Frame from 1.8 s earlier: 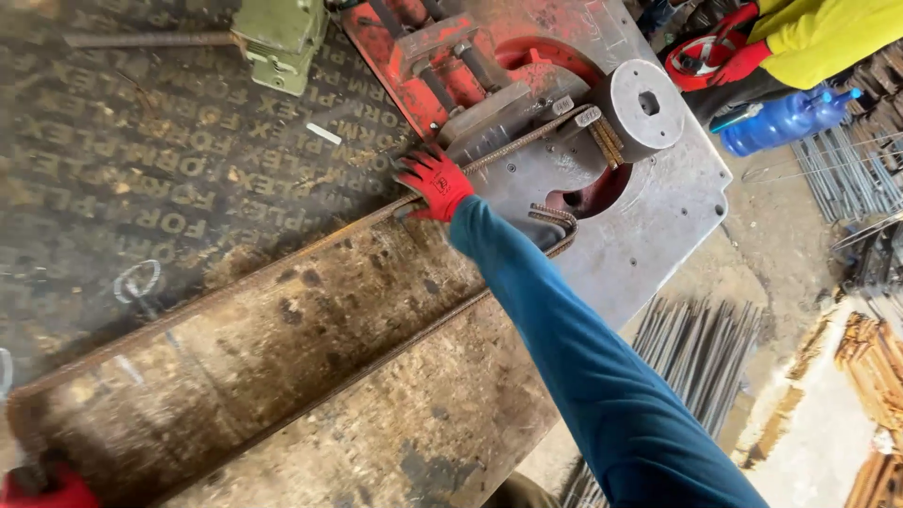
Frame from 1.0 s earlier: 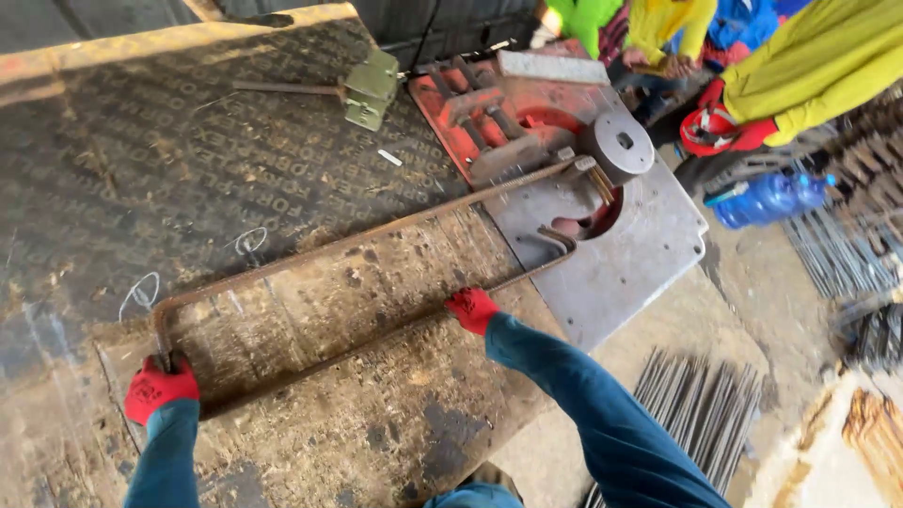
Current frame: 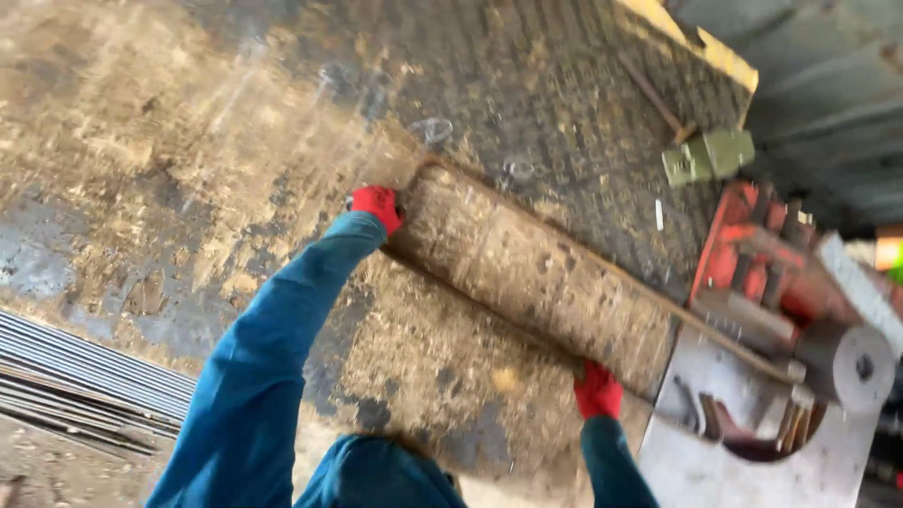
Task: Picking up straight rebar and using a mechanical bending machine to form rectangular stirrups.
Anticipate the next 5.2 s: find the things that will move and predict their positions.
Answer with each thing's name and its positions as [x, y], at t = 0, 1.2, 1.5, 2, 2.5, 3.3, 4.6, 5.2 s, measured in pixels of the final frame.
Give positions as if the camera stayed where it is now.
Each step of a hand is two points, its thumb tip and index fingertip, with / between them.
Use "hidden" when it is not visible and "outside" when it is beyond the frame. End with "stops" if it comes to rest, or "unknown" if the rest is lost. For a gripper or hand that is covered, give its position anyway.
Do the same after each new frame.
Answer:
bunch of bent rusty rebar stirrups: [522, 332] [523, 320] [524, 338] [533, 342] [551, 347] [574, 362] [560, 342] [565, 348]
left hand: [405, 209]/[389, 198] [381, 202]/[359, 208] [403, 208]/[366, 207] [402, 210]/[366, 221] [434, 231]/[418, 237] [454, 240]/[430, 253] [477, 252]/[472, 257] [480, 249]/[472, 247]
right hand: [575, 373]/[583, 354] [573, 346]/[575, 347] [568, 379]/[574, 353] [590, 376]/[579, 359] [612, 386]/[614, 375] [627, 398]/[628, 382] [623, 391]/[621, 367] [605, 383]/[614, 362]

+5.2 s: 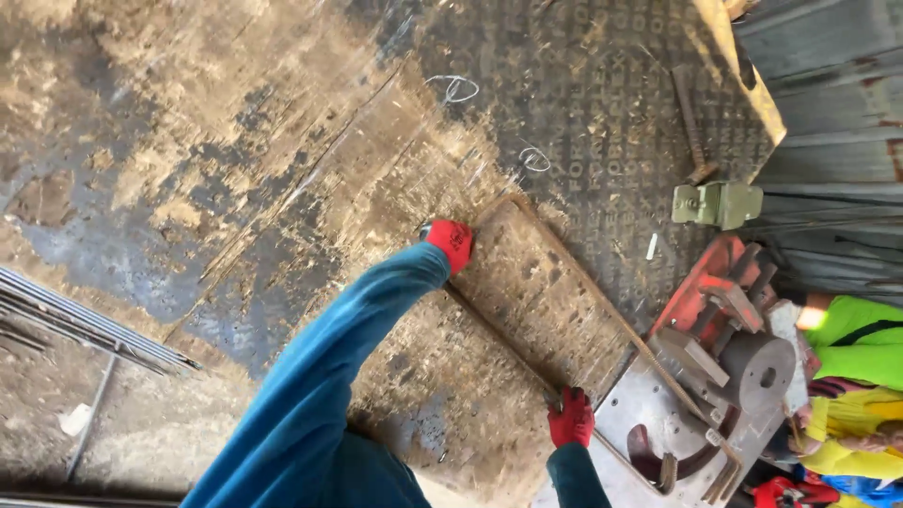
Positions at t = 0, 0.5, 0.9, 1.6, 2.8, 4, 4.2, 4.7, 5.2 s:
bunch of bent rusty rebar stirrups: [522, 364] [537, 373] [549, 368] [540, 377] [544, 377] [572, 411] [563, 409] [556, 409] [568, 410]
left hand: [466, 243]/[457, 236] [472, 231]/[441, 233] [470, 223]/[434, 220] [474, 221]/[437, 227] [477, 222]/[442, 224] [532, 383]/[534, 375] [525, 384]/[533, 375] [537, 397]/[542, 386] [552, 402]/[554, 388]
right hand: [548, 402]/[562, 384] [541, 390]/[562, 380] [532, 389]/[557, 372] [539, 391]/[549, 367] [555, 386]/[549, 373] [612, 447]/[647, 433] [634, 470]/[631, 463] [628, 470]/[624, 471] [637, 472]/[633, 471]

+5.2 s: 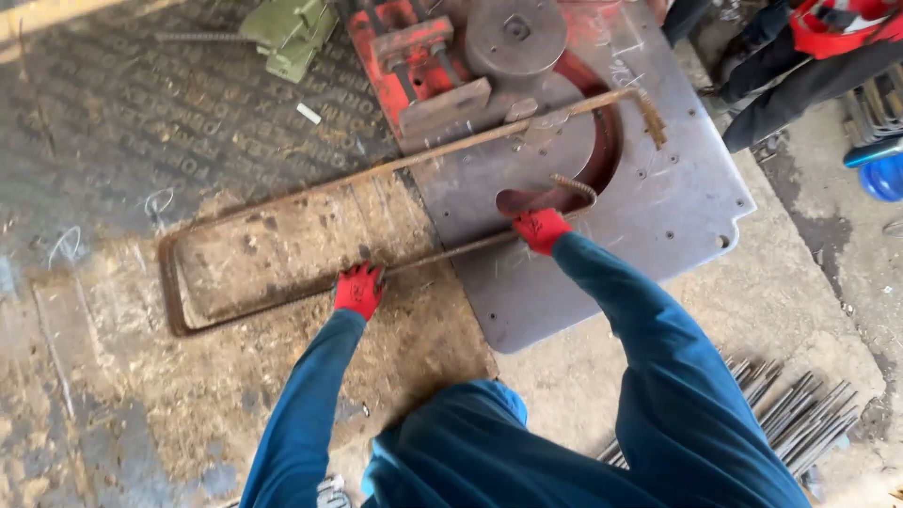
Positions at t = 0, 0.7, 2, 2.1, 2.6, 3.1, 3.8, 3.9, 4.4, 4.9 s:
bunch of bent rusty rebar stirrups: [395, 268] [389, 270] [383, 264] [385, 263] [360, 259] [361, 253] [385, 264] stops
left hand: [385, 279]/[381, 268] [387, 277]/[381, 263] [360, 178]/[361, 157] [359, 178]/[359, 158] [360, 166]/[355, 154] [370, 165]/[370, 140] [362, 185]/[365, 163] stops
right hand: [510, 225]/[519, 226] [423, 276]/[428, 256] [396, 262]/[423, 253] [393, 261]/[421, 254] [375, 249]/[404, 232] [374, 240]/[402, 225] [396, 256]/[424, 254] [396, 250]/[421, 254] [399, 254]/[428, 254] [402, 257]/[430, 254]

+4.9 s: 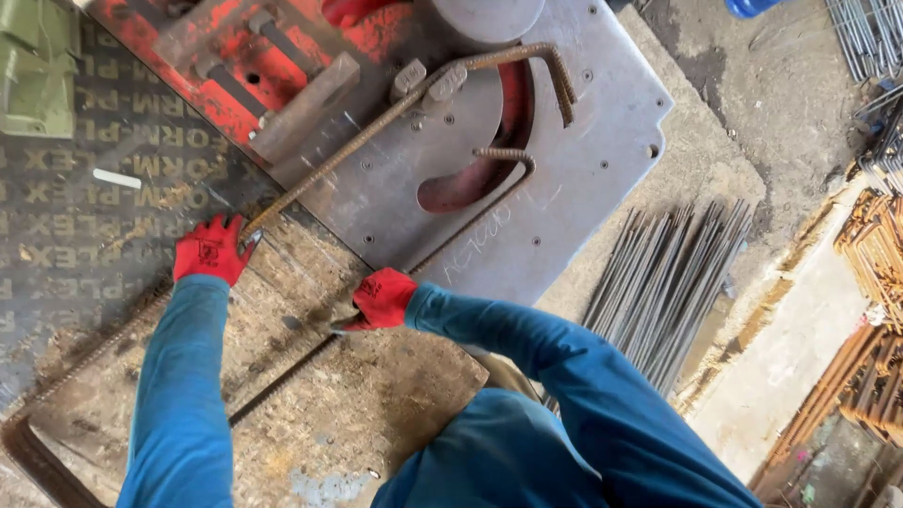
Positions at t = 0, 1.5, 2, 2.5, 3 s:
bunch of bent rusty rebar stirrups: [325, 343] [329, 349] [347, 321] [434, 350] [675, 496]
left hand: [252, 243]/[238, 218] [265, 249]/[237, 221] [250, 237]/[237, 223] [289, 350]/[248, 343] [345, 416]/[387, 349]
right hand: [345, 335]/[376, 312] [377, 319]/[384, 291] [403, 253]/[412, 256] [489, 253]/[496, 258] outside

